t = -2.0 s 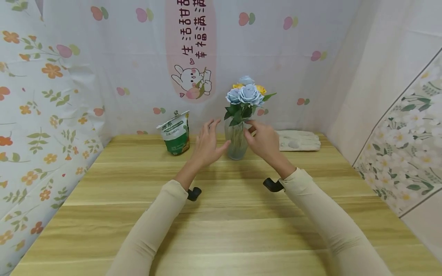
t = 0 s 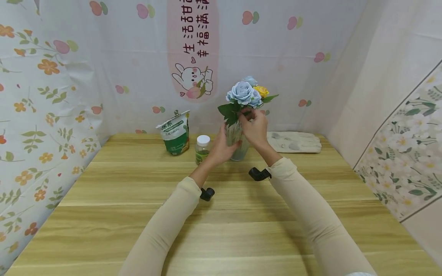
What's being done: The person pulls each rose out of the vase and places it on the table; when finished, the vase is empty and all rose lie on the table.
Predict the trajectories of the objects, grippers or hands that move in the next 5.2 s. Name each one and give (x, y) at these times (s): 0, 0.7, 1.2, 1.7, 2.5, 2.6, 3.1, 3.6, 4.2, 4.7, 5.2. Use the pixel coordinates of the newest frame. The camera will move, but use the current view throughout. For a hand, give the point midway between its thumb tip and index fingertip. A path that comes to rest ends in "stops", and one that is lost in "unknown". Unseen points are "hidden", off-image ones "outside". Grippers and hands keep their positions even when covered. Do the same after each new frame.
light blue rose: (240, 107) (253, 99) (254, 103) (255, 102) (267, 92) (267, 93) (273, 88) (292, 82) (314, 92) (318, 108) (315, 126)
right hand: (242, 113) (250, 108) (249, 111) (249, 110) (256, 105) (258, 103) (265, 99) (281, 94) (300, 107) (305, 126) (308, 141)

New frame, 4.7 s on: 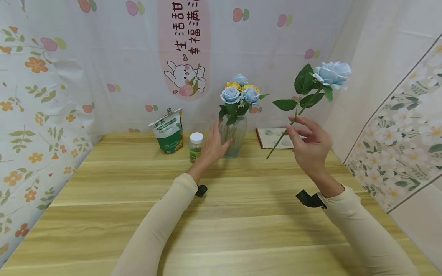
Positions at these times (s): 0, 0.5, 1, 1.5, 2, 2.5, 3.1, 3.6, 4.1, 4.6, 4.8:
light blue rose: (307, 103) (308, 122) (292, 132) (279, 144) (283, 153) (285, 162) (287, 163) (287, 163) (284, 163) (282, 158) (282, 158)
right hand: (294, 122) (298, 137) (293, 147) (289, 160) (292, 168) (294, 175) (295, 176) (296, 175) (297, 175) (297, 169) (294, 165)

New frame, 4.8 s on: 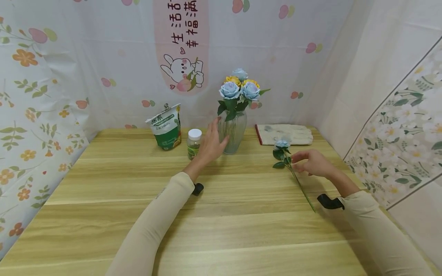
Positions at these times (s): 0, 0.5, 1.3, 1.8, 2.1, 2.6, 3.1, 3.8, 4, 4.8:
right hand: (294, 163) (274, 156) (254, 123) (250, 114) (249, 114) (244, 115) (241, 115) (245, 106) (245, 102) (243, 101)

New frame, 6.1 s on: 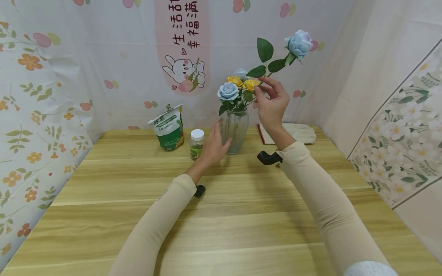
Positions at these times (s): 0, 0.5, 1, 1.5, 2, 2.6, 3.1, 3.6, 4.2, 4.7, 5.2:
light blue rose: (273, 71) (299, 61) (297, 73) (289, 99) (280, 130) (275, 148) (273, 156) (273, 161) (274, 164) stops
right hand: (261, 81) (285, 68) (283, 91) (284, 121) (283, 147) (280, 165) (280, 171) (280, 174) (282, 177) stops

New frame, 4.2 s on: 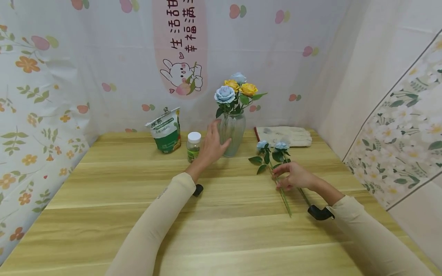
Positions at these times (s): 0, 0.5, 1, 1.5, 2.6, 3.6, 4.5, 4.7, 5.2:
yellow rose: (245, 99) (245, 99) (245, 99) (245, 99) (245, 99) (245, 99) (251, 92) (252, 90) (255, 91)
right hand: (278, 179) (277, 180) (279, 180) (278, 166) (247, 119) (243, 113) (248, 99) stops

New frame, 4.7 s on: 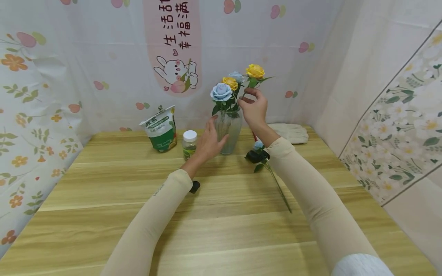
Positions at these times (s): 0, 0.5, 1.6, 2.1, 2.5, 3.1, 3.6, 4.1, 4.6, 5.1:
yellow rose: (248, 87) (251, 89) (264, 86) (266, 84) (267, 84) (269, 81) (277, 76) (288, 78) (302, 81) (296, 98)
right hand: (243, 94) (245, 94) (251, 92) (254, 90) (252, 92) (254, 90) (260, 87) (272, 86) (285, 89) (281, 108)

